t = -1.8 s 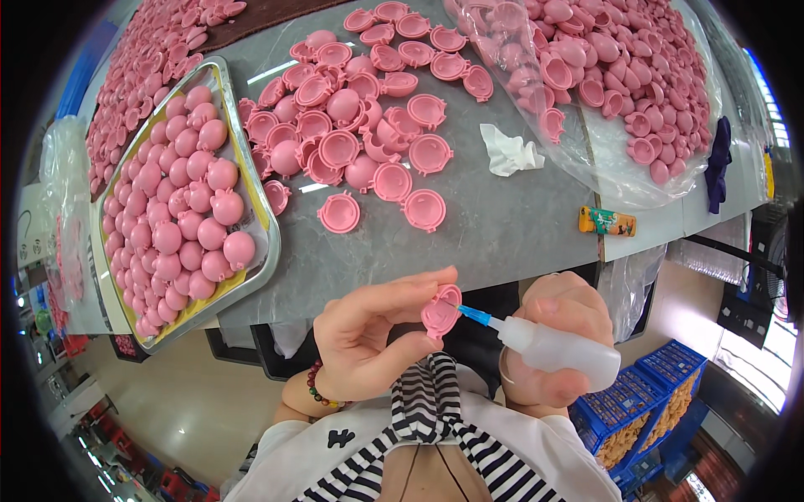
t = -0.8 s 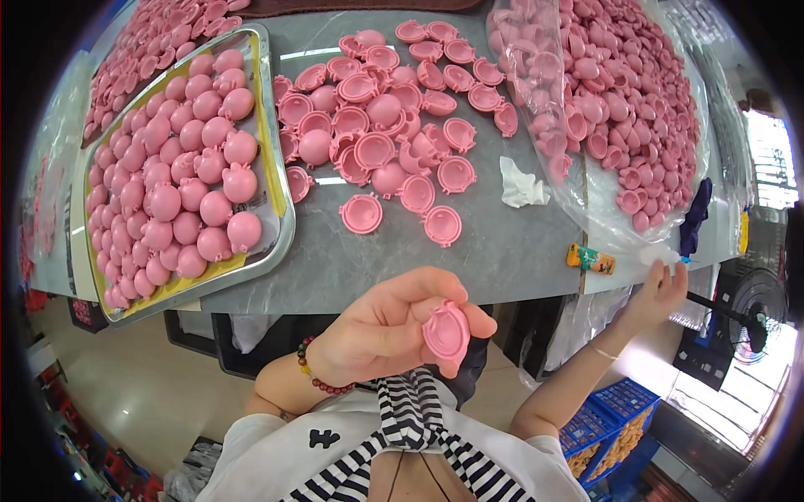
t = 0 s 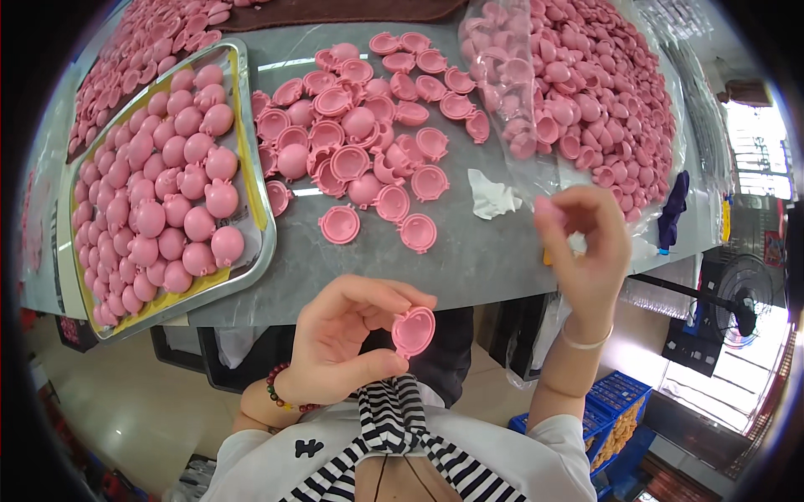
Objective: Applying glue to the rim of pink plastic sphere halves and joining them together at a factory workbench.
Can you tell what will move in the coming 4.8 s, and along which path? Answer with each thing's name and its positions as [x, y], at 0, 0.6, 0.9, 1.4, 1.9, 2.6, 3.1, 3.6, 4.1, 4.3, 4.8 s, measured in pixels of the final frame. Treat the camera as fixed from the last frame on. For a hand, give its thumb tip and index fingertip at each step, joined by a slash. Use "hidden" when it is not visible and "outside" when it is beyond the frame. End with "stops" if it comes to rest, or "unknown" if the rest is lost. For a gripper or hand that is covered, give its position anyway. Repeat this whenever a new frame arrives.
glue bottle with blue nozzle: [643, 248] [643, 248] [643, 248] [643, 248] [643, 248] [643, 248] [643, 248] [643, 248] [638, 242] [657, 271] [610, 290]
pink plastic sphere half: [413, 331] [416, 318] [414, 315] [409, 307] [410, 311] [448, 335] [443, 338] [368, 346] [377, 343] [342, 346] hidden
pink plastic sphere half: [548, 212] [513, 265] [507, 259] [443, 229] stops
pink plastic sphere half: hidden hidden hidden hidden [482, 272] [460, 329] [452, 333] [374, 347] [382, 340] [346, 343] hidden
left hand: [406, 372]/[402, 309] [410, 357]/[403, 295] [409, 354]/[402, 291] [401, 346]/[394, 282] [401, 348]/[394, 284] [438, 350]/[446, 313] [453, 364]/[461, 308] [326, 383]/[391, 317] [357, 382]/[400, 321] [363, 355]/[352, 326] [331, 250]/[330, 218]
right hand: [546, 215]/[556, 201] [518, 280]/[532, 243] [518, 280]/[519, 247] [562, 166]/[571, 140] [487, 289]/[487, 257] [451, 342]/[463, 300] [446, 350]/[460, 340] [621, 302]/[631, 296] [637, 241]/[635, 239] [656, 264]/[648, 257] [613, 298]/[613, 264]

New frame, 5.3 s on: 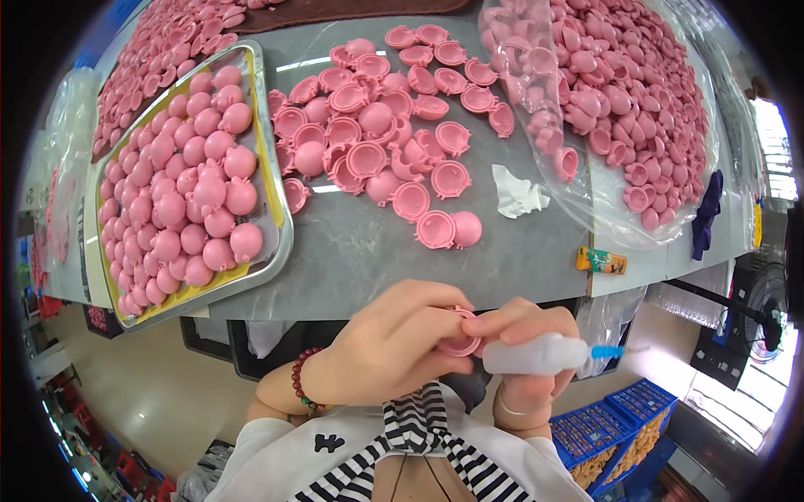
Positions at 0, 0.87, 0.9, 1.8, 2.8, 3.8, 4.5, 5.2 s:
glue bottle with blue nozzle: [538, 355] [547, 405] [547, 405] [553, 390] [667, 259] stops
pink plastic sphere half: [460, 334] [444, 330] [444, 330] [440, 331] [442, 327] [455, 341] [476, 360] [481, 376]
pink plastic sphere half: hidden hidden hidden hidden hidden [529, 301] [486, 356] [488, 374]
left hand: [463, 356]/[461, 330] [428, 362]/[437, 299] [427, 362]/[437, 300] [434, 358]/[443, 310] [445, 361]/[444, 304] [437, 365]/[451, 301] [463, 384]/[483, 316] [478, 401]/[492, 319]
right hand: [529, 386]/[499, 334] [524, 478]/[528, 368] [522, 477]/[526, 367] [539, 466]/[533, 346] [631, 223]/[652, 207] [523, 312]/[539, 284] [465, 356]/[479, 344] [454, 386]/[475, 352]

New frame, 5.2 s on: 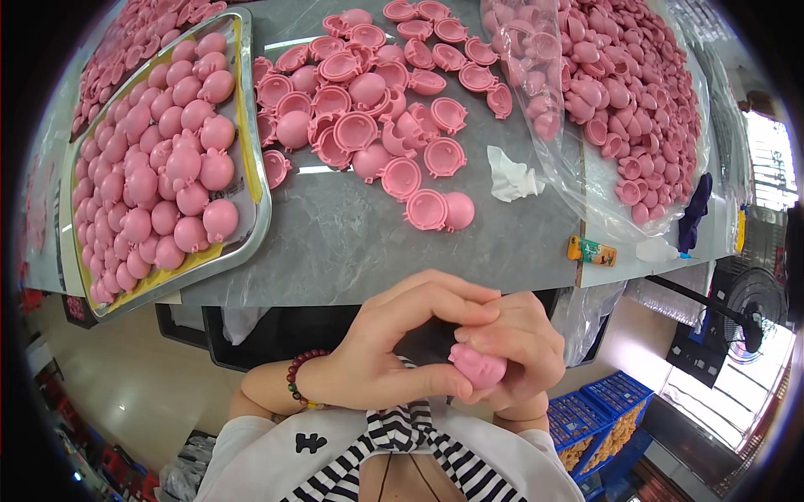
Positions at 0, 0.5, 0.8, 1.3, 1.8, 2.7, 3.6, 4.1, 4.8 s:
glue bottle with blue nozzle: [656, 252] [656, 252] [674, 270] [524, 224] [543, 240] [546, 335] [611, 289] [631, 314] [623, 286]
crumpled white tissue: [514, 177] [514, 177] [514, 177] [508, 164] [500, 206] [471, 297] [529, 149] stops
pink plastic sphere half: [475, 366] [421, 330] [393, 327] [414, 303] [412, 297] [430, 303] hidden hidden hidden
pink plastic sphere half: [481, 364] [425, 327] [397, 325] [417, 301] [415, 294] [433, 302] hidden hidden hidden
left hand: [471, 394]/[486, 306] [367, 335]/[461, 308] [341, 324]/[427, 310] [410, 339]/[416, 260] [410, 335]/[420, 260] [427, 333]/[433, 269] [202, 184]/[199, 127] [163, 161]/[159, 85] [253, 186]/[267, 62]
right hand: [443, 377]/[468, 340] [682, 270]/[696, 278] [669, 248]/[671, 242] [486, 223]/[508, 192] [499, 246]/[515, 226] [521, 348]/[504, 311] [589, 265]/[568, 234] [605, 289]/[576, 246] [594, 281]/[567, 245]

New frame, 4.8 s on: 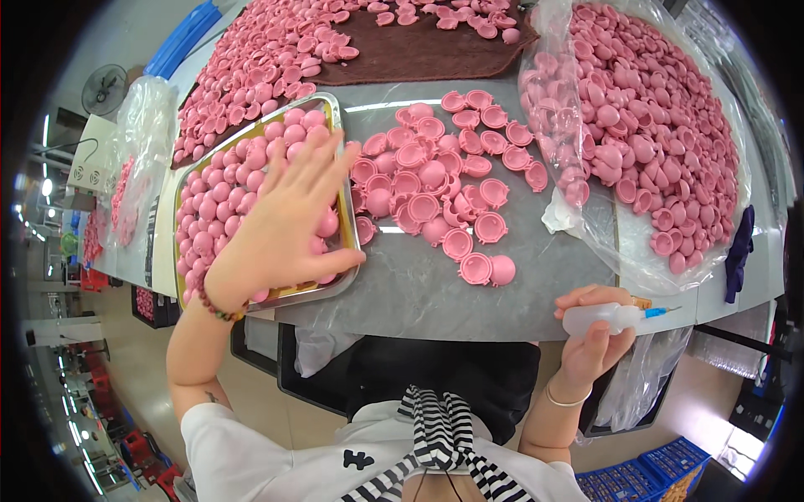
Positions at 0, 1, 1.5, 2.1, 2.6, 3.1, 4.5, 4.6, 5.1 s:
glue bottle with blue nozzle: [602, 319] [589, 331] [589, 335] [587, 336] [586, 337] [584, 338] [553, 375] [555, 372] [589, 412]
pink plastic sphere half: [364, 230] [364, 230] [372, 249] [405, 253] [427, 257] stops
pink plastic sphere half: hidden hidden hidden hidden [378, 248] [435, 248] stops
left hand: [346, 242]/[356, 151] [394, 204]/[431, 168] [367, 262]/[375, 228] [382, 251]/[384, 238] [373, 255]/[376, 237] [435, 144]/[417, 101] [478, 370]/[496, 340] [482, 377]/[505, 330] [468, 381]/[482, 326]
right hand: [606, 325]/[591, 297] [574, 333]/[573, 311] [571, 335]/[572, 317] [574, 343]/[573, 316] [569, 340]/[571, 316] [564, 334]/[568, 317] [535, 407]/[538, 335] [547, 397]/[556, 325] [571, 469]/[592, 381]

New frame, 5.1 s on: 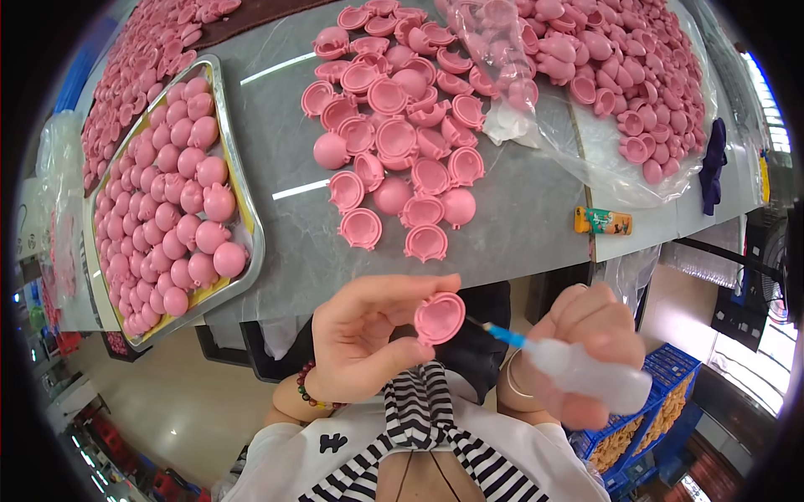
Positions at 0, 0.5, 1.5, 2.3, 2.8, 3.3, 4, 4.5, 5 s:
glue bottle with blue nozzle: [587, 375] [547, 387] [640, 312] [672, 214] stops
pink plastic sphere half: [440, 318] [438, 318] [424, 320] [419, 324] [400, 307] [424, 310] [447, 326] [422, 358] [380, 340]
pink plastic sphere half: hidden hidden hidden hidden [505, 224] [529, 275] [458, 319] [427, 356] [384, 337]
left hand: [425, 351]/[424, 282] [426, 354]/[421, 289] [401, 350]/[403, 288] [407, 368]/[403, 286] [386, 356]/[382, 264] [415, 353]/[408, 278] [447, 355]/[448, 288] [429, 397]/[440, 337] [357, 391]/[417, 300]
right hand: [574, 447]/[584, 336] [514, 452]/[525, 335] [649, 337]/[668, 278] [607, 113]/[611, 92] [511, 228]/[500, 203] [517, 284]/[539, 245] [455, 332]/[453, 318] [485, 338]/[489, 340] [672, 202]/[680, 192]

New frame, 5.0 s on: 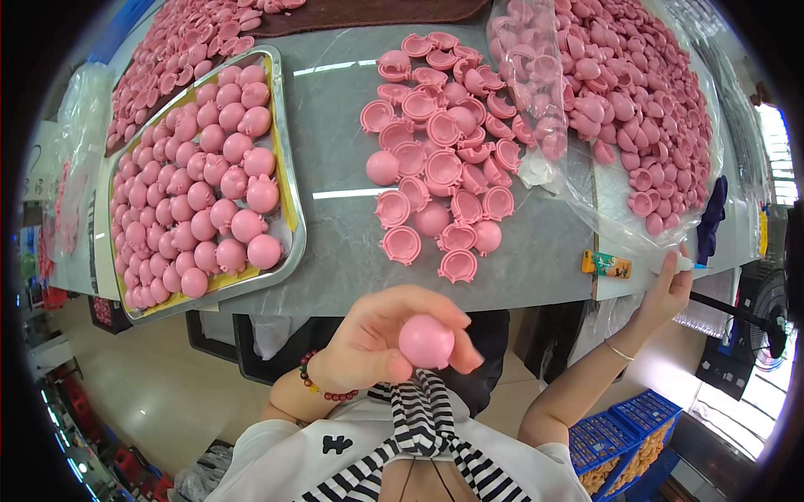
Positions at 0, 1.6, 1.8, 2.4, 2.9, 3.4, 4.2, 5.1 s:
glue bottle with blue nozzle: [675, 261] [671, 258] [671, 258] [671, 258] [671, 258] [686, 288] [596, 364] [553, 381]
crumpled white tissue: [540, 172] [550, 208] [452, 349] [545, 205] [550, 199] stops
pink plastic sphere half: [401, 245] [401, 245] [401, 245] [401, 245] [401, 245] [399, 252] [447, 325] [446, 332]
left hand: [400, 388]/[459, 311] [439, 372]/[433, 306] [444, 377]/[446, 321] [434, 388]/[434, 326] [226, 201]/[217, 159] [397, 272]/[393, 253] [426, 367]/[436, 297] [433, 370]/[436, 308]
right hand: [672, 253]/[681, 245] [569, 239]/[570, 225] [459, 362]/[446, 339] [548, 229]/[561, 212] [672, 313]/[690, 306] [689, 280]/[689, 270] [557, 434]/[580, 343] [530, 464]/[523, 346]

